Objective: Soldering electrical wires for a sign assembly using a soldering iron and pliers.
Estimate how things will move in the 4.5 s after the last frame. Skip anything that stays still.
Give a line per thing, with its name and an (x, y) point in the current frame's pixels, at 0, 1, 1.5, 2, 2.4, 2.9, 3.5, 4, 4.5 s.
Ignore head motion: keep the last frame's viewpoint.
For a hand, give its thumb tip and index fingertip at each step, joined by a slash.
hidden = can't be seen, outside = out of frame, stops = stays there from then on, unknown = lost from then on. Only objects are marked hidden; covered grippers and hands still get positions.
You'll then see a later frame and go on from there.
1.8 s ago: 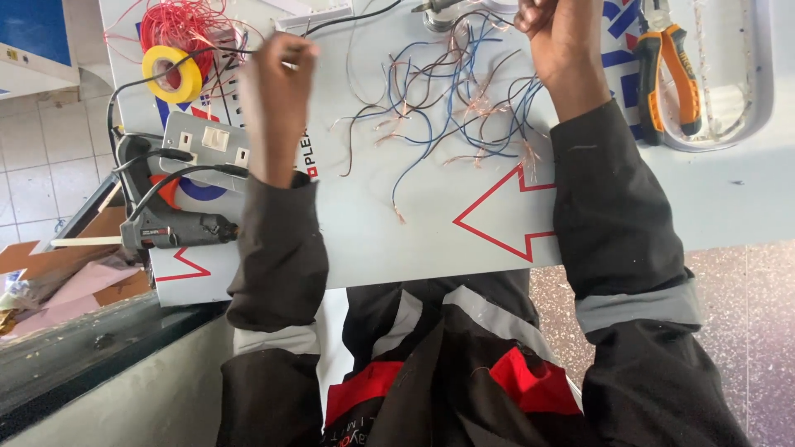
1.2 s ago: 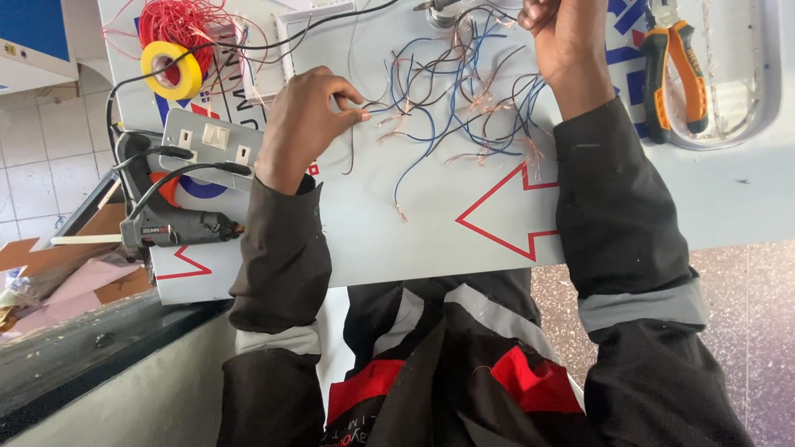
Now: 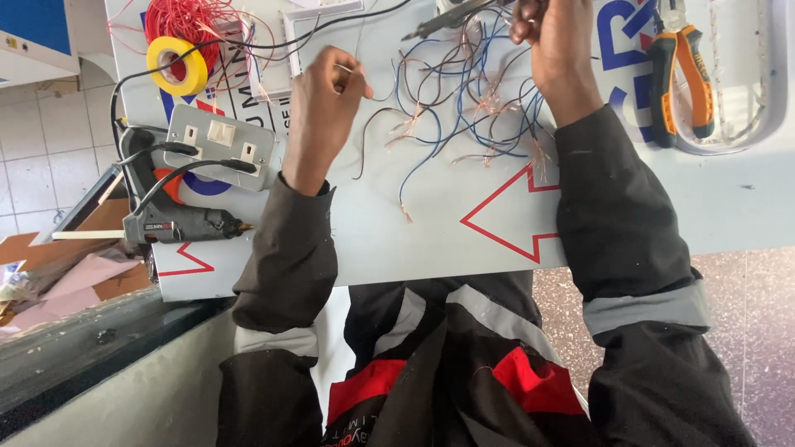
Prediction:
blue-handled soldering iron: (466, 11) (464, 20) (465, 20) (466, 19) (463, 15) (462, 8) outside outside (462, 1)
short blue wire: (352, 72) (386, 75) (386, 73) (386, 73) (361, 68) (427, 101) (440, 157) stops
short brown wire: (364, 132) (364, 132) (364, 132) (364, 132) (364, 132) (364, 132) (364, 132) (307, 65) (370, 115)
left hand: (361, 71)/(363, 74) (382, 77)/(388, 87) (382, 76)/(387, 85) (382, 76)/(386, 79) (364, 68)/(365, 70) (423, 107)/(427, 101) (346, 178)/(365, 156) (277, 59)/(300, 87) (352, 66)/(373, 79)
right hand: outside/(537, 5) outside/(506, 1) outside/(504, 3) outside/(507, 7) outside/(529, 5) unknown

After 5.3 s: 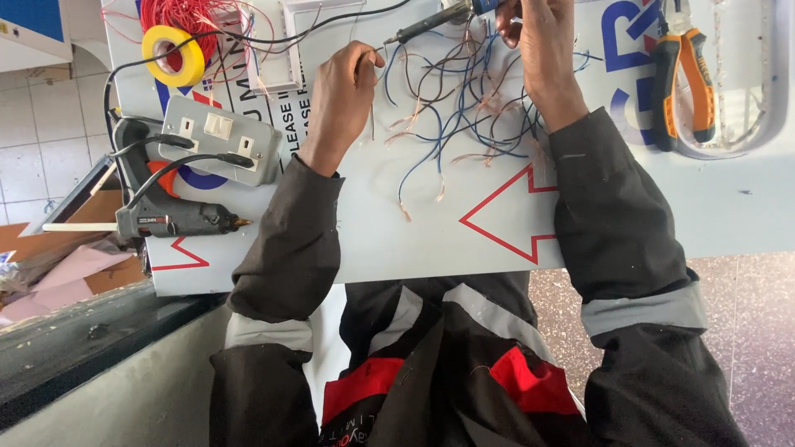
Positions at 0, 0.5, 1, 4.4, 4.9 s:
short blue wire: hidden hidden hidden (422, 148) (371, 183)
left hand: (363, 60)/(379, 70) (363, 59)/(378, 67) (366, 58)/(381, 68) (406, 145)/(409, 151) (379, 125)/(363, 149)

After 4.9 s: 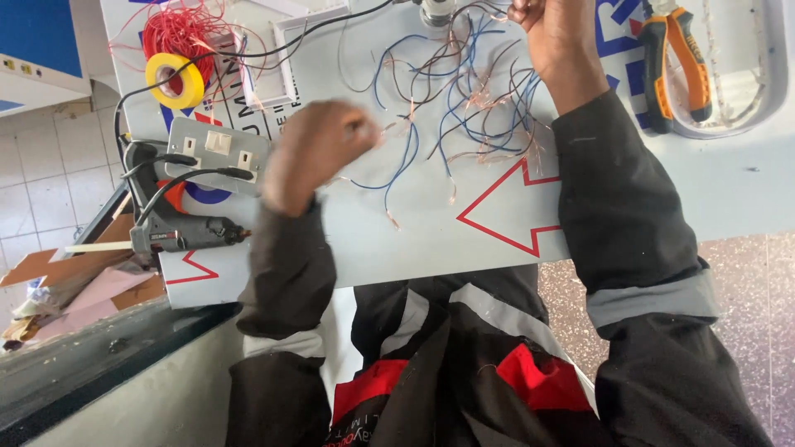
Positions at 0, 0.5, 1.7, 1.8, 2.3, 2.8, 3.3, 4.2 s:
blue-handled soldering iron: hidden hidden outside outside outside (452, 1) (452, 9) (453, 12)
short blue wire: (366, 185) (401, 125) (359, 43) (379, 58) (325, 42) (371, 69) (376, 74) (378, 73)
left hand: (370, 128)/(356, 153) (402, 139)/(395, 147) (368, 53)/(374, 35) (379, 62)/(388, 47) (326, 50)/(340, 55) (362, 83)/(367, 80) (366, 86)/(374, 89) (372, 82)/(374, 89)

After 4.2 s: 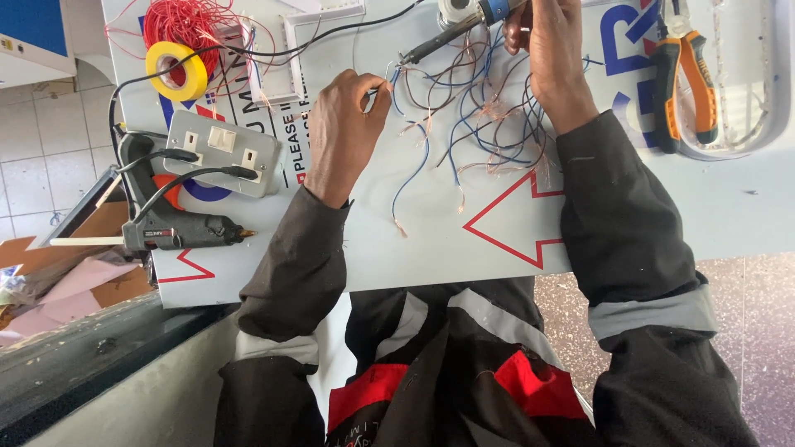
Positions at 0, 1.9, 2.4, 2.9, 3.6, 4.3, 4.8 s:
blue-handled soldering iron: (472, 21) hidden hidden hidden (487, 8) (488, 8) (493, 5)
wavy blue wire: (419, 169) (419, 169) (419, 169) (391, 175) (380, 75) (383, 90) (363, 78)
left hand: (385, 87)/(386, 93) (404, 84)/(417, 64) (396, 98)/(393, 113) (365, 185)/(369, 189) (370, 82)/(368, 87) (376, 94)/(374, 95) (377, 74)/(372, 78)

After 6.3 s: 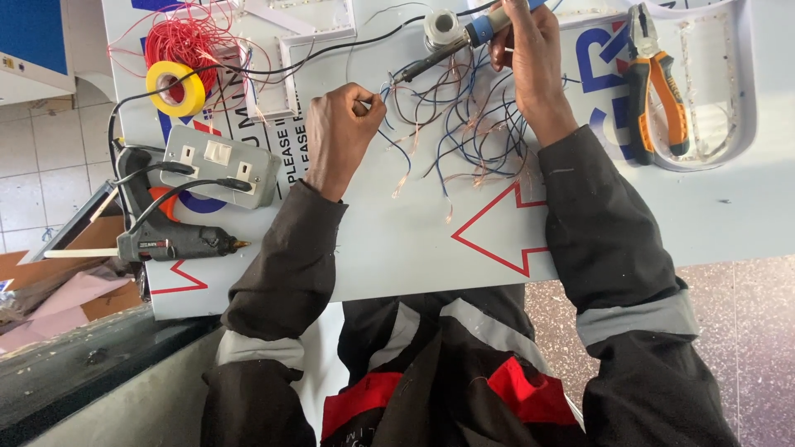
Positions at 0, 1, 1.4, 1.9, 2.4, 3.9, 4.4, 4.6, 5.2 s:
blue-handled soldering iron: (467, 37) (479, 25) (464, 9) (462, 2) hidden (455, 32) (458, 36) stops
wavy blue wire: (389, 139) (385, 143) (461, 106) hidden hidden hidden hidden hidden hidden
short dark wire: hidden hidden hidden (421, 127) (391, 159) (396, 195) (360, 97) (373, 101) (379, 100)
left hand: (379, 99)/(376, 112) (372, 94)/(367, 106) (460, 112)/(451, 93) (372, 122)/(367, 129) (338, 194)/(344, 197) (392, 177)/(388, 195) (347, 111)/(351, 114) (362, 102)/(367, 110) (372, 108)/(373, 114)
right hand: outside/(491, 28) outside/(520, 22) outside/(564, 15) outside/(564, 19) outside/(558, 25) (541, 2)/(541, 36) outside/(528, 32) (535, 2)/(516, 30) (520, 11)/(497, 42)

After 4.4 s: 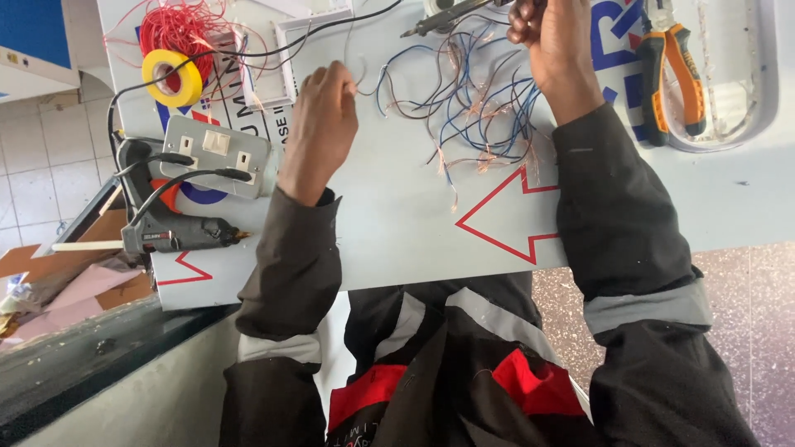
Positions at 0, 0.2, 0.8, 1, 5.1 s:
short dark wire: (358, 78) (372, 82) (378, 82) (379, 81) hidden
left hand: (345, 94)/(350, 97) (361, 84)/(365, 92) (371, 90)/(373, 96) (371, 90)/(373, 94) (226, 28)/(241, 30)
right hand: outside/(534, 4) outside/(521, 3) outside/(501, 16) outside/(498, 15) unknown

